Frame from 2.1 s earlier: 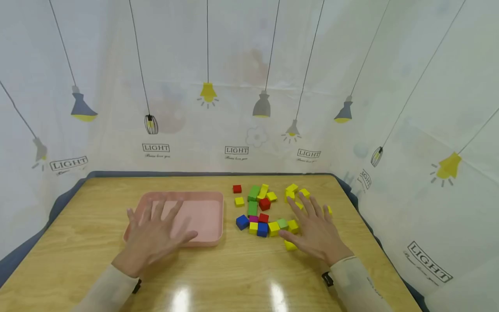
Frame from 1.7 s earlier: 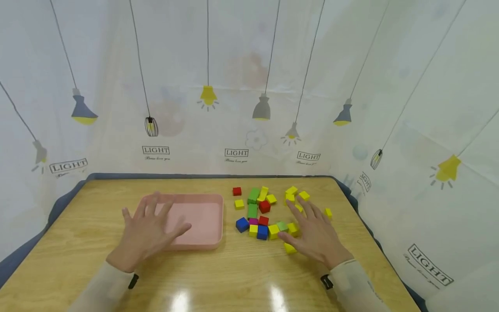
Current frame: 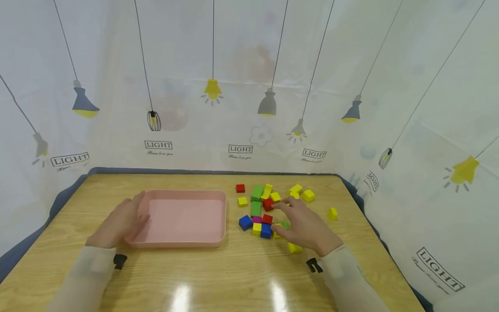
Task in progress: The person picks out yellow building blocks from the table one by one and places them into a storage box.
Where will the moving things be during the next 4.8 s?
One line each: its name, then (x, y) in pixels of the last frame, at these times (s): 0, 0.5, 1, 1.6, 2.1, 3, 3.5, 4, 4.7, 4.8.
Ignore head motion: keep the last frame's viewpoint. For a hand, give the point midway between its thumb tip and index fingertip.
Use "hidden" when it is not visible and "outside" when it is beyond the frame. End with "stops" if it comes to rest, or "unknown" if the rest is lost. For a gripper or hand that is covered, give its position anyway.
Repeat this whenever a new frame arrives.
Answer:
yellow cube block: (277, 232) (277, 232) (277, 229) (277, 229) (246, 214) (184, 230) stops
right hand: (271, 215) (271, 227) (273, 228) (273, 225) (245, 211) (183, 222) (217, 199) (236, 197) (239, 207) (239, 207)

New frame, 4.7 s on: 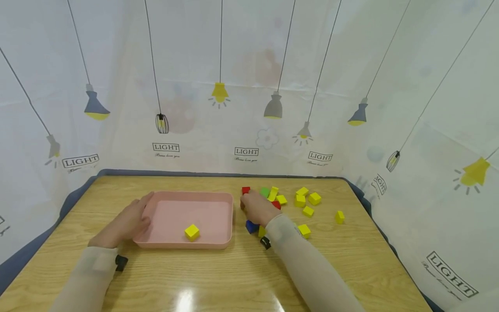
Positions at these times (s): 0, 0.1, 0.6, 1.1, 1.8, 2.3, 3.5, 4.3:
flat yellow block: hidden hidden hidden (210, 205) (172, 235) stops
right hand: (244, 209) (245, 209) (243, 203) (213, 205) (179, 224) (214, 221) (262, 229) (262, 230)

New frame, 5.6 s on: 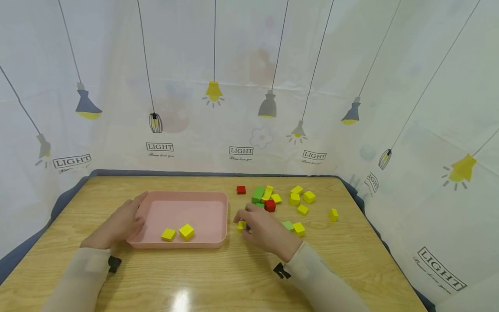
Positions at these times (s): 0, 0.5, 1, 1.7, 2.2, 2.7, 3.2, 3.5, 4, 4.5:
small yellow block: (242, 226) (222, 222) (202, 228) (200, 236) stops
right hand: (240, 225) (220, 221) (202, 228) (202, 228) (218, 217) (248, 212) (280, 214) (286, 218) (288, 223) (289, 224)

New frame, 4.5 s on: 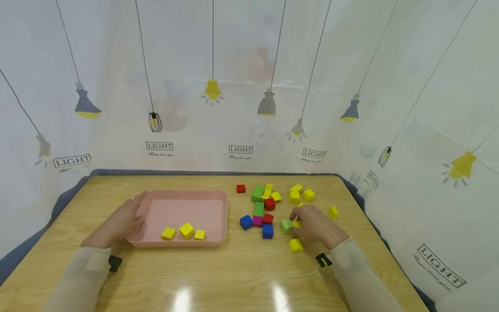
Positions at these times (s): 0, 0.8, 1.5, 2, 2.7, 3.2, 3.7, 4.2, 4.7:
yellow cube block: (296, 224) (297, 217) (255, 211) (224, 219) (213, 231) stops
right hand: (289, 223) (293, 213) (252, 209) (222, 219) (211, 230) (219, 223) (254, 207) (297, 198) (320, 202)

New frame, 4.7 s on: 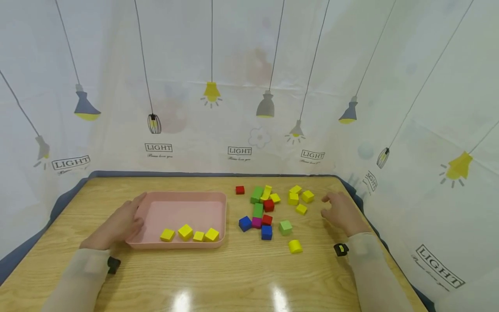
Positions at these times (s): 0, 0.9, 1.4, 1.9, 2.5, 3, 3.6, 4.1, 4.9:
small yellow rectangular block: hidden (326, 212) (324, 212) (321, 211) (300, 206) (270, 205) (228, 210) (204, 221) (204, 226)
right hand: (319, 203) (319, 210) (318, 209) (315, 208) (296, 204) (267, 204) (229, 210) (205, 221) (209, 218)

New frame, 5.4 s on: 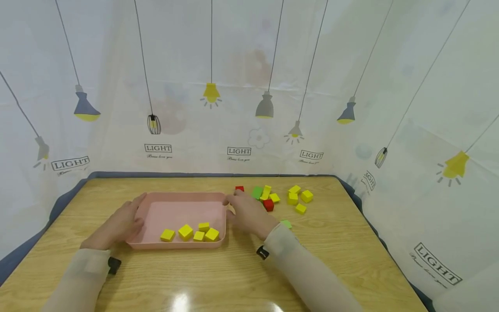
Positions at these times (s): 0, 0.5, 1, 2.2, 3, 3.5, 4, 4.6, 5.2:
long yellow block: (266, 192) (266, 192) (266, 192) (265, 194) (264, 192) (253, 191) (230, 201) (214, 214) (215, 212)
right hand: (227, 207) (250, 194) (262, 190) (264, 194) (263, 188) (251, 188) (229, 198) (214, 210) (214, 208)

